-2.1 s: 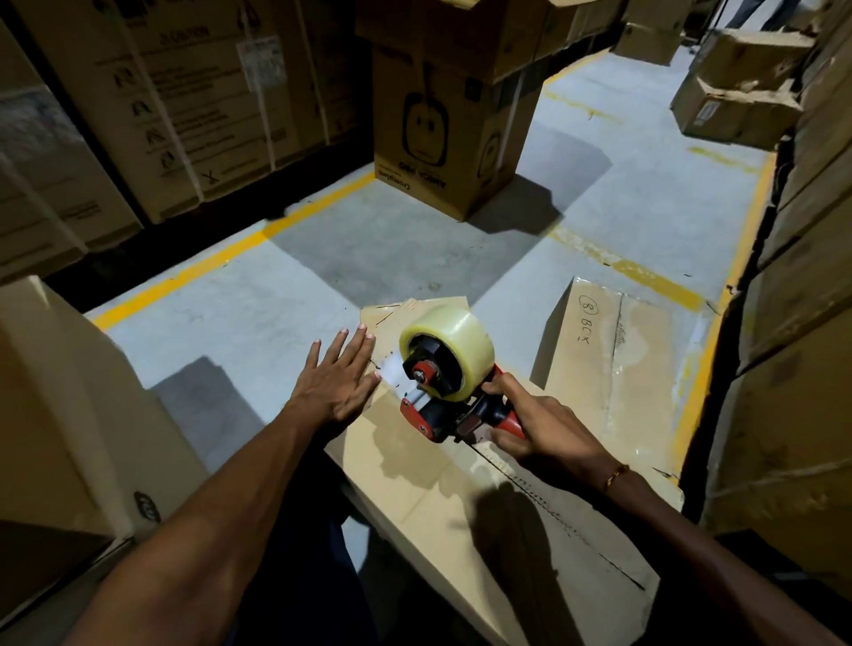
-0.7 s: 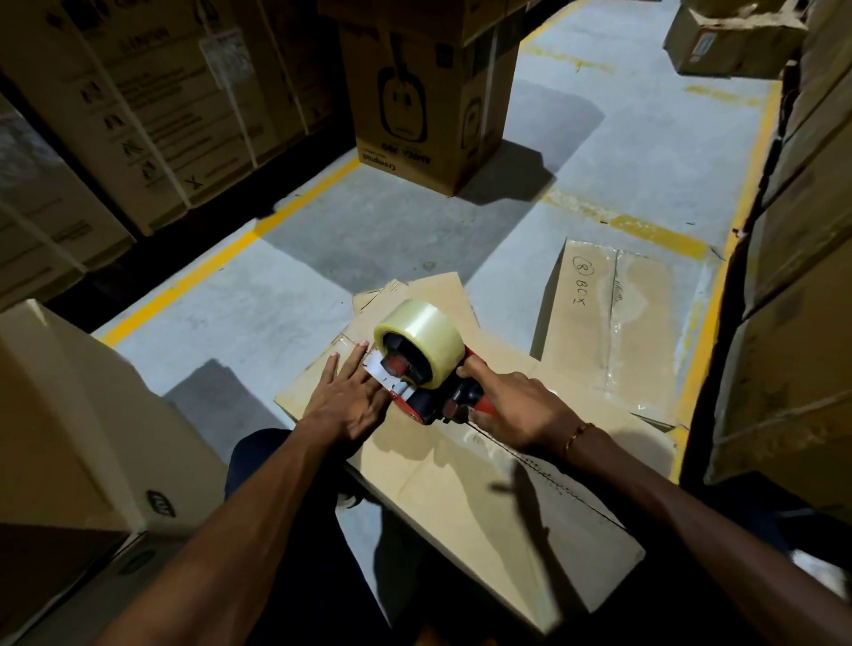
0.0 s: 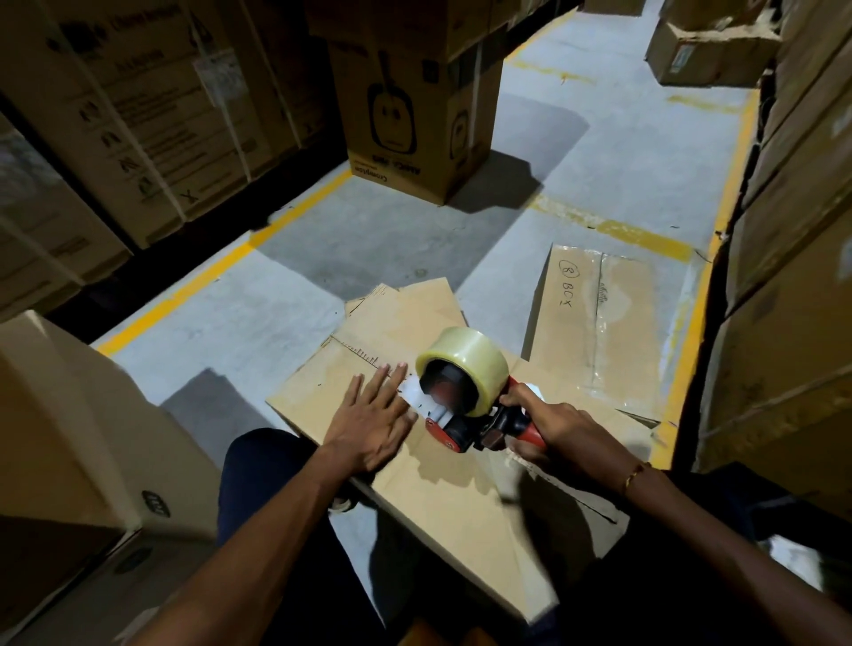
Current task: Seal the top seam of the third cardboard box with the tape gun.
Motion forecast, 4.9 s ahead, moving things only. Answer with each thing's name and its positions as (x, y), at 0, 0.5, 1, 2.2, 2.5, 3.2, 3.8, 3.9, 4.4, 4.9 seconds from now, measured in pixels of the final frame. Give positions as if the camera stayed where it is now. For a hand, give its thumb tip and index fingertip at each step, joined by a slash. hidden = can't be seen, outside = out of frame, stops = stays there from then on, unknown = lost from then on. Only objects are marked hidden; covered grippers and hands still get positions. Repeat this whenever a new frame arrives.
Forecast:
red and black tape gun with clear tape roll: (466, 398) (465, 400) (477, 403) (508, 430) (507, 429) (513, 429) (501, 416) (494, 409) (483, 397) (472, 385)
cardboard box with white barcode label: (459, 434) (457, 438) (455, 430) (448, 415) (449, 417) (450, 413) (445, 406) (444, 399) (438, 382) (426, 373)
left hand: (411, 410)/(413, 375) (413, 411)/(404, 378) (411, 405)/(405, 367) (443, 437)/(445, 411) (454, 445)/(455, 417) (448, 446)/(442, 417) (431, 421)/(435, 414) (425, 412)/(431, 405) (422, 390)/(426, 355) (425, 365)/(418, 330)
right hand: (513, 437)/(498, 391) (509, 438)/(497, 393) (526, 440)/(514, 401) (565, 477)/(544, 419) (561, 474)/(544, 413) (562, 473)/(551, 420) (550, 457)/(537, 399) (545, 448)/(530, 396) (527, 438)/(518, 388) (506, 422)/(506, 372)

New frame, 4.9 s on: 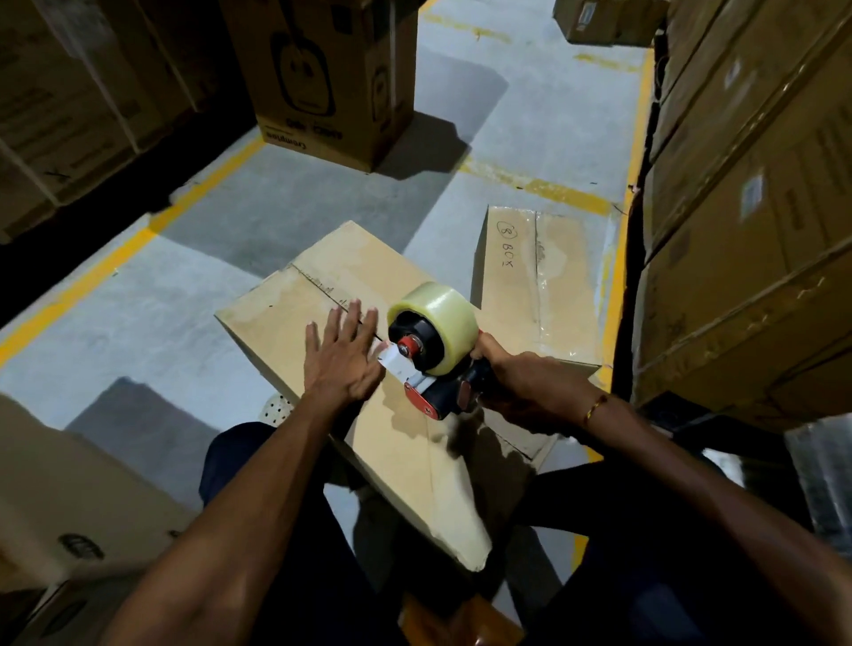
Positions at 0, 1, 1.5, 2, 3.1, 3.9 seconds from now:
red and black tape gun with clear tape roll: (437, 357) (485, 392) (487, 395) (487, 399) (516, 435) (504, 406)
cardboard box with white barcode label: (383, 350) (406, 358) (409, 363) (407, 361) (407, 372) (403, 361)
left hand: (382, 343)/(370, 306) (419, 377)/(409, 338) (432, 408)/(431, 372) (438, 416)/(436, 385) (535, 541)/(467, 441) (521, 512)/(453, 421)
right hand: (476, 390)/(470, 339) (540, 432)/(525, 374) (537, 442)/(527, 379) (532, 446)/(517, 385) (568, 474)/(559, 425) (550, 441)/(542, 394)

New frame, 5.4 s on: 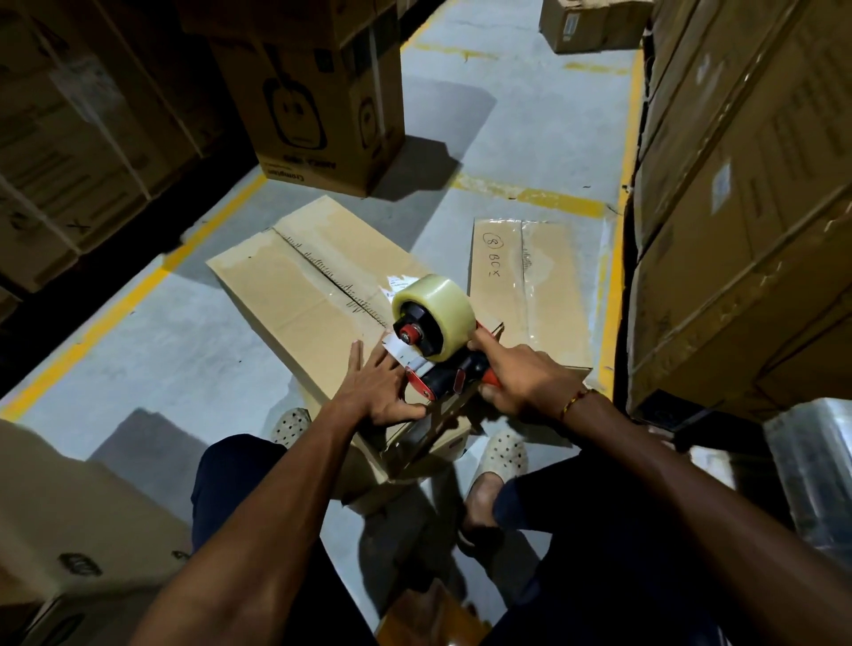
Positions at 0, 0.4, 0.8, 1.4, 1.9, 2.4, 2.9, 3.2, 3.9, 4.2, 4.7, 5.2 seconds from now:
red and black tape gun with clear tape roll: (438, 345) (435, 345) (444, 350) (448, 351) (461, 365) (459, 364) (460, 361) (460, 363) (461, 372) (487, 339) (516, 303) (492, 289)
left hand: (428, 407)/(420, 351) (435, 407)/(417, 358) (430, 407)/(424, 355) (441, 405)/(432, 363) (440, 402)/(437, 383) (412, 401)/(406, 358) (438, 278)/(434, 321) (451, 306)/(443, 325) (445, 312)/(441, 333) (402, 349)/(404, 352) (453, 372)/(434, 364) (461, 371)/(431, 372)
right hand: (479, 384)/(466, 338) (476, 380)/(463, 339) (492, 387)/(474, 346) (494, 391)/(476, 348) (510, 401)/(488, 348) (511, 401)/(488, 356) (512, 399)/(491, 358) (511, 391)/(486, 356) (510, 402)/(483, 357) (525, 377)/(518, 341) (533, 344)/(542, 316) (502, 330)/(513, 307)

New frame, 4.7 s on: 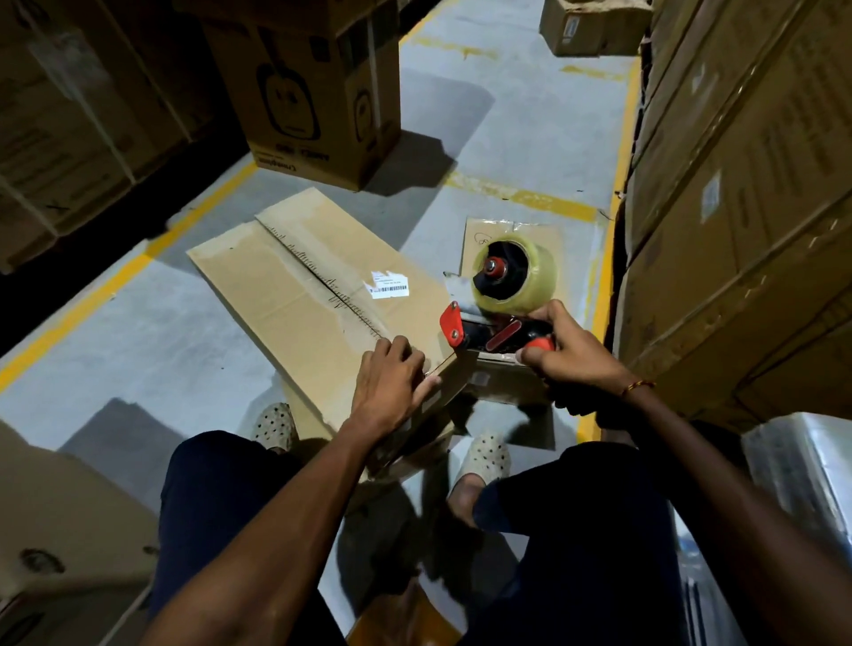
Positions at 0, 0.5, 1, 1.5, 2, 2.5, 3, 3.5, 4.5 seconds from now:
red and black tape gun with clear tape roll: (503, 306) (479, 291) (455, 289) (405, 274) (358, 236) (347, 221) (345, 219) (346, 221) (388, 279)
cardboard box with white barcode label: (338, 296) (334, 288) (319, 313) (317, 303) (318, 299) (325, 313) (324, 326) (326, 320) (324, 303)
left hand: (437, 373)/(418, 364) (446, 372)/(415, 372) (396, 411)/(376, 399) (376, 363)/(363, 347) (330, 292)/(309, 268) (292, 240)/(272, 221) (273, 214)/(264, 215) (283, 225)/(264, 210) (351, 324)/(328, 293)
right hand: (518, 348)/(528, 321) (488, 333)/(500, 310) (456, 328)/(473, 308) (404, 309)/(418, 291) (353, 261)/(363, 250) (347, 246)/(352, 235) (346, 242)/(350, 234) (346, 242)/(363, 237) (405, 323)/(406, 288)

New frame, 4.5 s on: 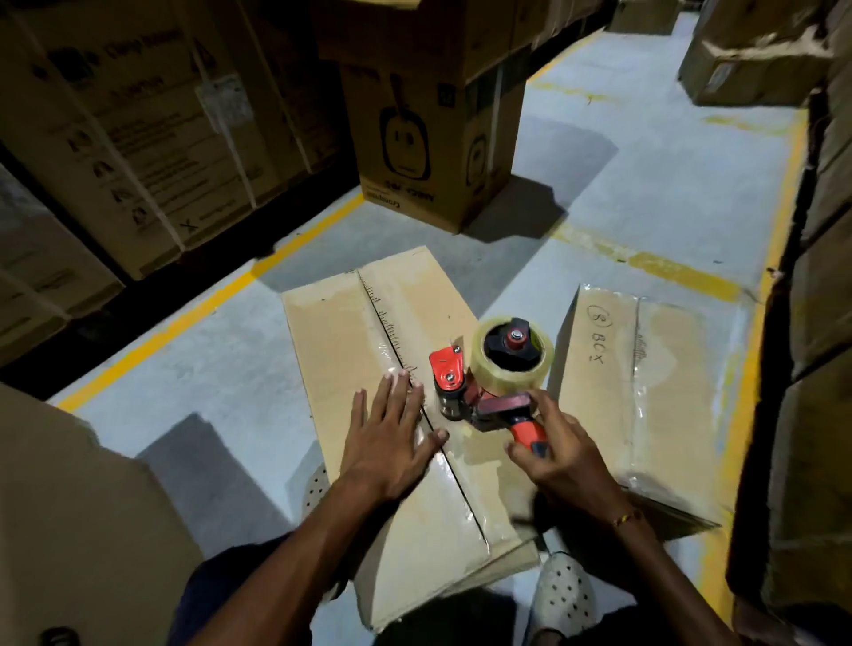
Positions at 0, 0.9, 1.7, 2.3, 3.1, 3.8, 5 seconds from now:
red and black tape gun with clear tape roll: (495, 381) (573, 477) (554, 469) (546, 460) (507, 487) (451, 506) (458, 513)
cardboard box with white barcode label: (413, 397) (465, 412) (482, 416) stops
left hand: (440, 426)/(418, 378) (408, 515)/(365, 445) (438, 550)/(411, 463) (460, 518)/(459, 470) (469, 479)/(466, 468) (403, 476)/(422, 460) (405, 497)/(409, 509)
right hand: (510, 445)/(516, 396) (568, 551)/(589, 490) (541, 548)/(563, 491) (529, 527)/(556, 477) (518, 567)/(576, 535) (525, 614)/(538, 600) (524, 643)/(544, 606)

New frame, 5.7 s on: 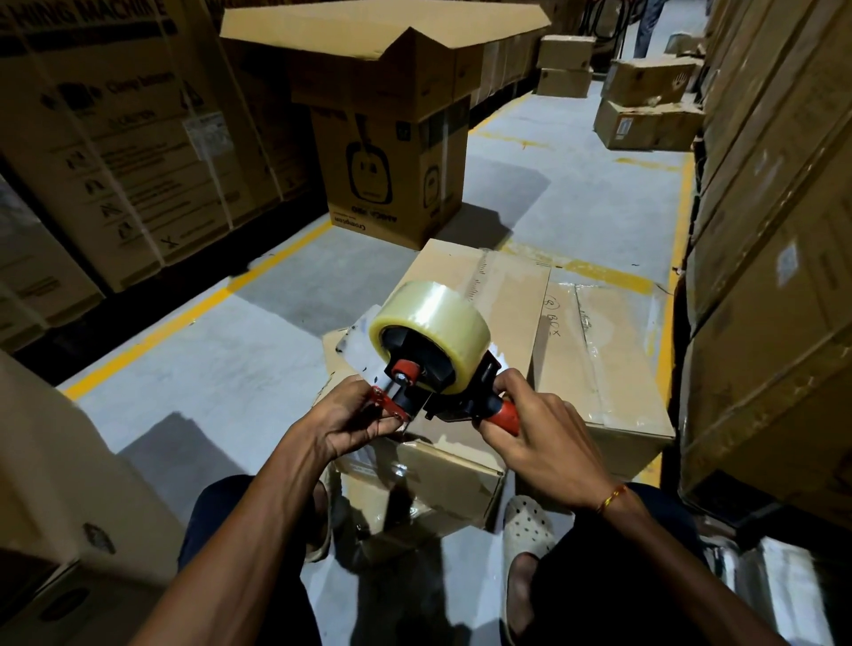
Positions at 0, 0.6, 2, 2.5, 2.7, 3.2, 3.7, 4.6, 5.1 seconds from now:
red and black tape gun with clear tape roll: (434, 364) (426, 367) (402, 420) (401, 421) (401, 418) (399, 416) (382, 407) (358, 373) (413, 395)
left hand: (379, 393)/(397, 385) (381, 380)/(389, 375) (308, 397)/(314, 403) (308, 398)/(314, 409) (308, 394)/(314, 413) (305, 394)/(315, 397) (332, 428)/(332, 416) (319, 398)/(316, 390) (329, 372)/(303, 393)
right hand: (480, 423)/(492, 396) (469, 424)/(471, 372) (450, 466)/(448, 423) (450, 464)/(445, 426) (449, 466)/(444, 428) (447, 462)/(439, 423) (437, 437)/(418, 396) (408, 403)/(391, 368) (463, 426)/(446, 381)

